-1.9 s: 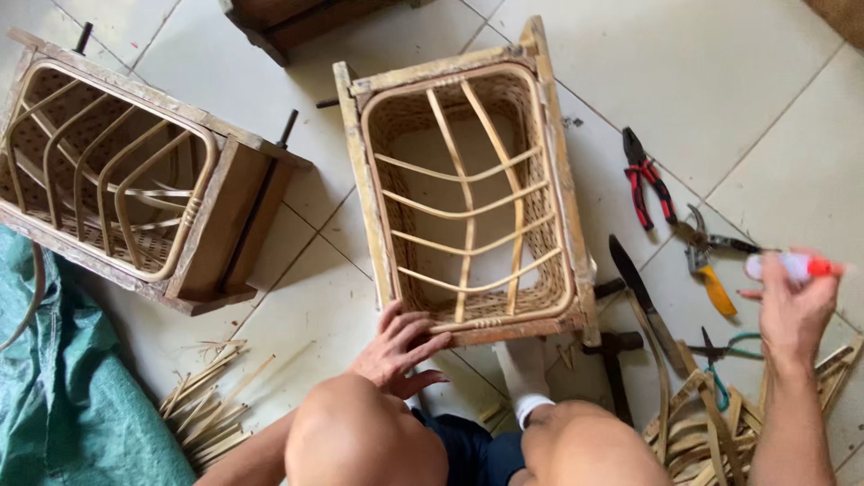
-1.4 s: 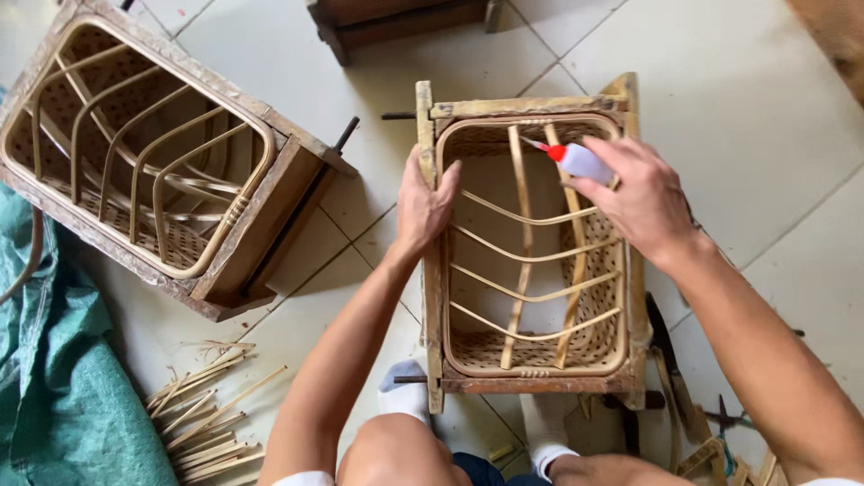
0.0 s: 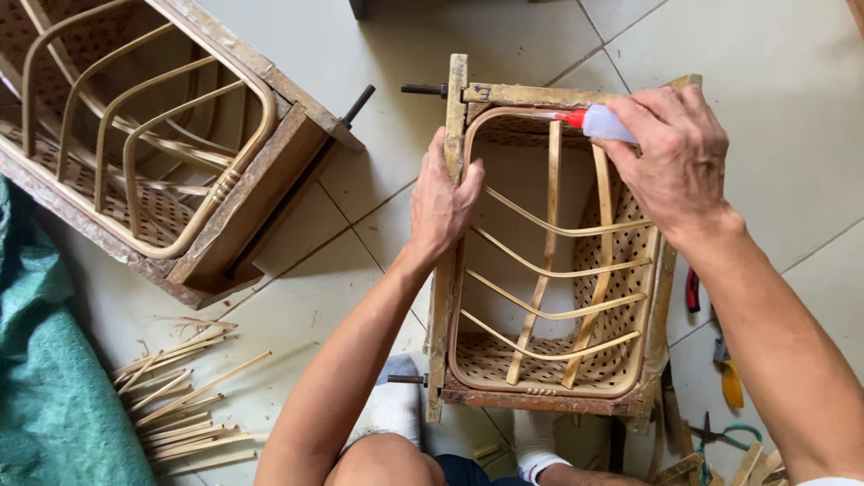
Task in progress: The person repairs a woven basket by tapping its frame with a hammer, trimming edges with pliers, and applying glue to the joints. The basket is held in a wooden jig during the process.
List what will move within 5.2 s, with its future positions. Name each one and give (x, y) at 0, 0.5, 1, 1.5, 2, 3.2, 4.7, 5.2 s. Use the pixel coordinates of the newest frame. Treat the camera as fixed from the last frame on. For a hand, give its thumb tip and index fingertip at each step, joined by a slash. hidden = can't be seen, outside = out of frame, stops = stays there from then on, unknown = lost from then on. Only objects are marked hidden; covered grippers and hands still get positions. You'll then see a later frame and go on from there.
small glue bottle with red cap: (603, 123) (623, 126) (653, 131) (685, 137) (704, 145) (676, 256) (651, 380) (637, 405)
woven basket clamped in wooden jig: (556, 250) (553, 250) (552, 255) (550, 255) (553, 255) (542, 255) (535, 246) (530, 246)
right hand: (601, 140)/(613, 110) (618, 137)/(633, 119) (649, 143)/(664, 121) (682, 148)/(697, 131) (699, 161)/(717, 137) (682, 256)/(669, 266) (654, 381)/(643, 385) (640, 402)/(630, 407)

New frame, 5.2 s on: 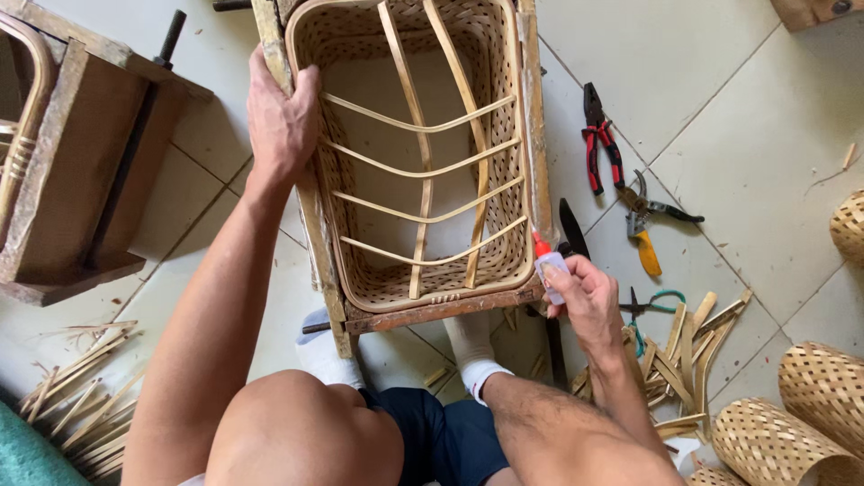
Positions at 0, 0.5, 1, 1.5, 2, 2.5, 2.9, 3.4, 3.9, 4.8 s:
small glue bottle with red cap: (552, 271) (556, 322) (562, 297) (559, 294) (538, 298) (532, 302) (512, 303) (489, 309) (463, 312) (431, 318)
woven basket clamped in wooden jig: (416, 151) (416, 156) (420, 161) (421, 168) (424, 171) (427, 176) (429, 175) (431, 173) (429, 172) (424, 170)
left hand: (304, 70)/(268, 47) (305, 71)/(267, 45) (347, 293)/(327, 226) (357, 317)/(338, 262) (357, 316)/(338, 262) (358, 319)/(333, 261) stops
right hand: (551, 267)/(549, 277) (555, 320)/(550, 325) (564, 315)/(572, 279) (566, 309)/(566, 279) (552, 314)/(547, 282) (540, 316)/(538, 284) (522, 317)/(515, 287) (499, 323)/(491, 292) (470, 327)/(462, 296) (443, 334)/(437, 305)

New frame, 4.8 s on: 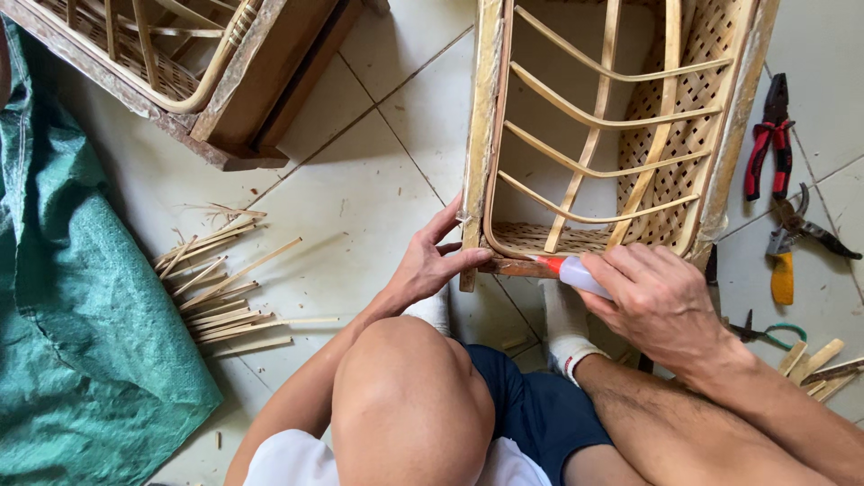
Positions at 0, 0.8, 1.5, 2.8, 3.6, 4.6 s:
small glue bottle with red cap: (578, 274) (519, 187) (519, 121) outside outside outside
woven basket clamped in wooden jig: (607, 119) (612, 117) (619, 113) (627, 91) (628, 83) (622, 88)
right hand: (584, 294)/(591, 263) (544, 181)/(517, 164) (533, 102)/(517, 95) outside outside outside

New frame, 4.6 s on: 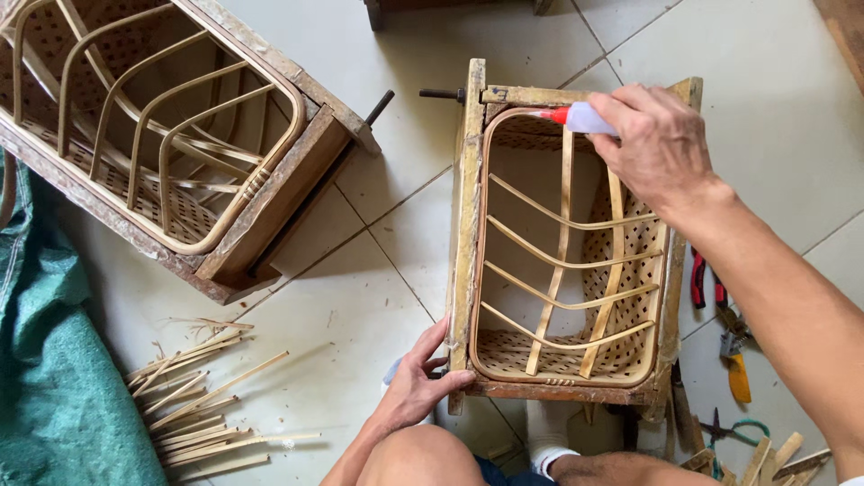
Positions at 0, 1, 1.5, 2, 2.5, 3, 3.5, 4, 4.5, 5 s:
small glue bottle with red cap: (585, 117) (654, 123) (688, 125) (714, 131) (740, 152) (702, 241) (697, 292) (684, 338) (674, 353) (668, 386)
woven basket clamped in wooden jig: (574, 243) (571, 249) (569, 250) (563, 249) (555, 244) (551, 238) (553, 237) (558, 243) (560, 248) (565, 254)
right hand: (594, 128)/(596, 102) (662, 135)/(666, 118) (696, 135)/(701, 120) (723, 139)/(728, 128) (742, 168)/(754, 150) (715, 242)/(695, 246) (710, 289)/(690, 295) (696, 337)/(678, 338) (687, 358)/(667, 357) (679, 388)/(663, 392)

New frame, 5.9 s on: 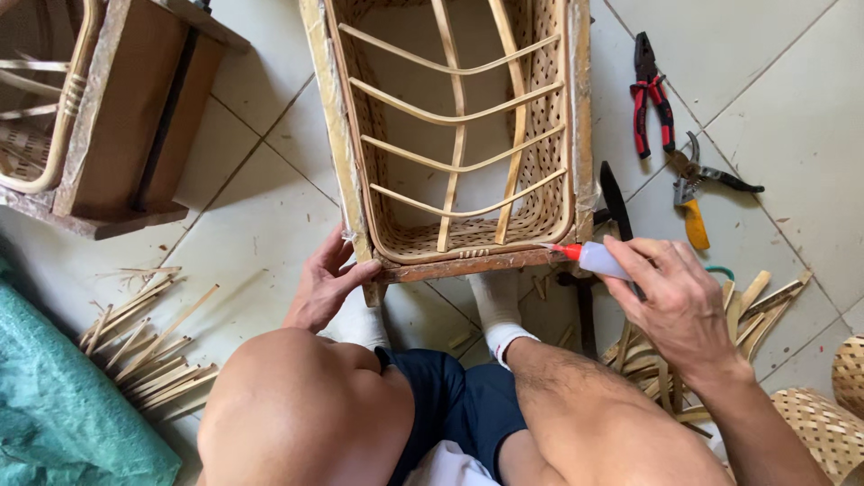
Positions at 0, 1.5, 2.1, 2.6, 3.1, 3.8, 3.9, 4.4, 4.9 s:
small glue bottle with red cap: (598, 259) (533, 261) (493, 262) (468, 265) (441, 273) (433, 234) (407, 211) (364, 193) (355, 152)
woven basket clamped in wooden jig: (456, 119) (459, 121) (460, 118) (457, 116) (454, 115) (452, 113) (451, 113) (449, 103) (452, 101)
right hand: (610, 278)/(612, 238) (544, 279)/(536, 242) (506, 282)/(496, 248) (481, 285)/(469, 251) (449, 289)/(441, 259) (454, 248)/(433, 215) (425, 200)/(395, 182) (374, 184)/(344, 168) (352, 126)/(332, 120)

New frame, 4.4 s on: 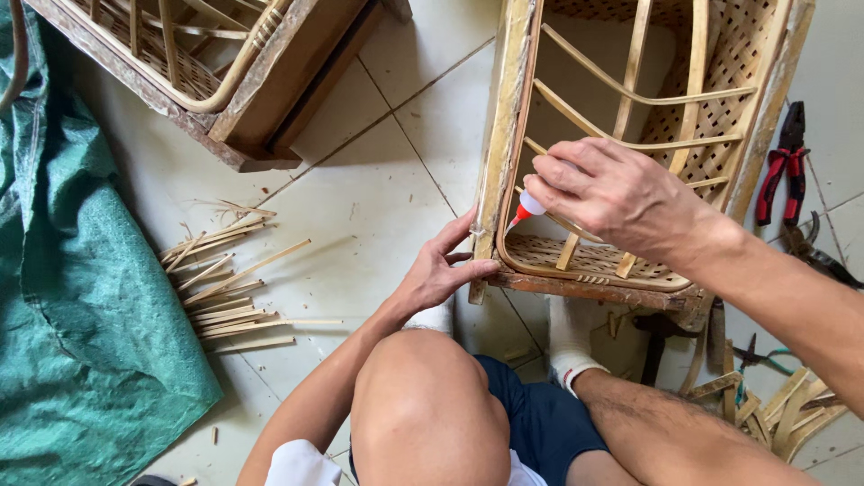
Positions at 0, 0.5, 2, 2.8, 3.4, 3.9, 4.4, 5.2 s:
small glue bottle with red cap: (533, 201) (532, 158) outside (839, 91) (802, 88) stops
woven basket clamped in wooden jig: (635, 135) (635, 134) (631, 115) (588, 144) (560, 141) outside (654, 63) (589, 95)
left hand: (492, 267)/(480, 205) (491, 264)/(480, 203) (486, 254)/(480, 196) outside/(513, 8) outside outside (491, 195)/(477, 177) (446, 264)/(424, 265)
right hand: (560, 198)/(538, 175) (554, 135)/(536, 124) outside (819, 94)/(847, 89) outside outside (707, 269)/(708, 262) (750, 208)/(769, 186)

